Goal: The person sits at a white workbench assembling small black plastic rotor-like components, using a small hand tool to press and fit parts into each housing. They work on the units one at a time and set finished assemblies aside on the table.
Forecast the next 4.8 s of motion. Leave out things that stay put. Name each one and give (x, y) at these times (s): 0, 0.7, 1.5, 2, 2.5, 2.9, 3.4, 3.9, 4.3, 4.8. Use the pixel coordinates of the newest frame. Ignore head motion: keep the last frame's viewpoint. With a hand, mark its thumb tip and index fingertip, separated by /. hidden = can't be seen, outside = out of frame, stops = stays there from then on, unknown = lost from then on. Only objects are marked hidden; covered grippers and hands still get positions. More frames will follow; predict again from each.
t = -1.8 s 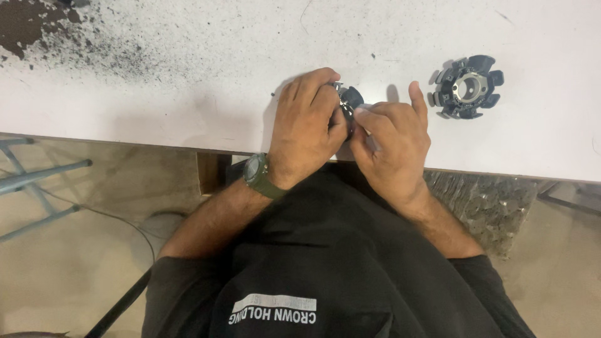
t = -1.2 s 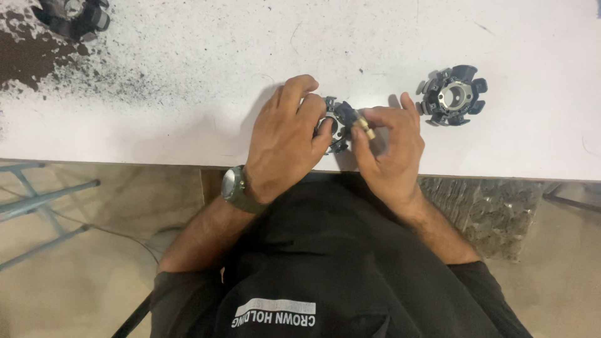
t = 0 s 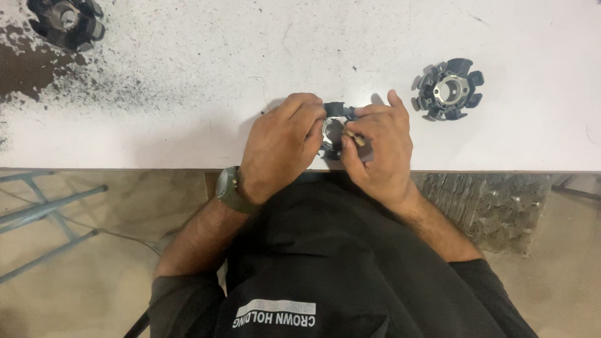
black rotor with metal hub: (333, 131) (332, 130) (336, 132) (335, 130) (417, 111) (438, 101) (432, 102) (436, 104) stops
black rotor with metal hub: (67, 20) (67, 20) hidden hidden hidden (199, 53) (318, 125) (321, 125) (322, 125) (326, 123)
small blade with taped handle: (354, 137) (351, 137) (362, 120) (352, 132) (433, 104) (458, 94) (452, 101) (352, 140) (350, 137) (354, 134)
left hand: (319, 124)/(319, 114) (314, 130)/(315, 121) (321, 136)/(320, 127) (326, 134)/(321, 126) (131, 18)/outside (221, 78)/outside (336, 162)/(324, 94) (320, 128)/(318, 114) (321, 126)/(321, 116) (329, 124)/(326, 117)
right hand: (348, 135)/(352, 127) (345, 137)/(346, 127) (356, 119)/(361, 110) (341, 127)/(342, 123) (428, 107)/(438, 105) (453, 98)/(464, 95) (445, 97)/(456, 95) (345, 138)/(351, 130) (343, 135)/(348, 125) (348, 132)/(352, 125)

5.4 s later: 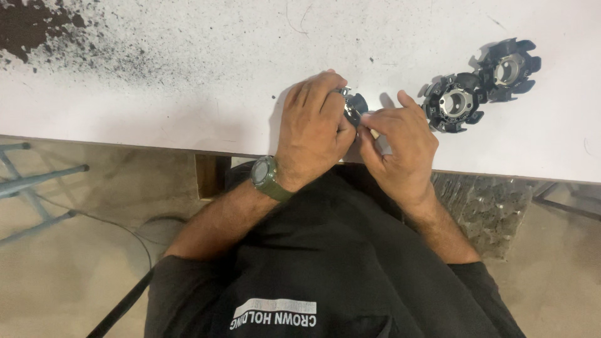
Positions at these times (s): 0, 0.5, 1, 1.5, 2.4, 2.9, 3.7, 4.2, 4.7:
black rotor with metal hub: (454, 102) (454, 102) (454, 102) (454, 102) (454, 102) (454, 102) (454, 102) (484, 119) hidden
black rotor with metal hub: (342, 113) (337, 115) (339, 119) (335, 119) (343, 122) (343, 124) (448, 110) (495, 104) outside
small blade with taped handle: (370, 130) (390, 122) (372, 121) (372, 119) (364, 128) (360, 132) (581, 137) (567, 159) (572, 169)
left hand: (337, 115)/(339, 104) (313, 96)/(306, 86) (335, 112)/(332, 100) (327, 108)/(330, 100) (328, 119)/(328, 108) (329, 134)/(330, 117) (436, 161)/(463, 81) (463, 147)/(517, 67) (586, 145)/outside
right hand: (363, 127)/(366, 120) (386, 121)/(396, 114) (365, 118)/(374, 111) (362, 117)/(370, 111) (356, 127)/(360, 120) (351, 127)/(356, 119) (577, 147)/(586, 151) (564, 167)/(578, 174) (569, 177)/(583, 182)

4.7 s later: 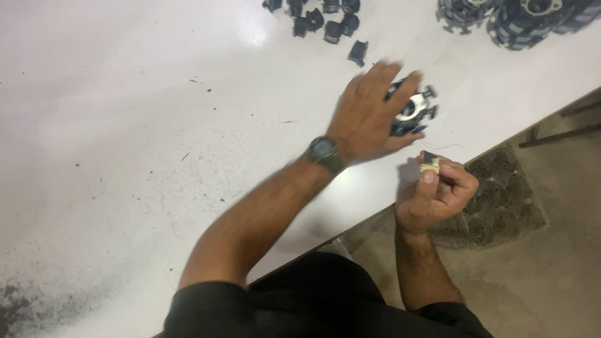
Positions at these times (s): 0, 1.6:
small blade with taped handle: (430, 164) (371, 105)
right hand: (432, 172)/(447, 169) (372, 110)/(382, 91)

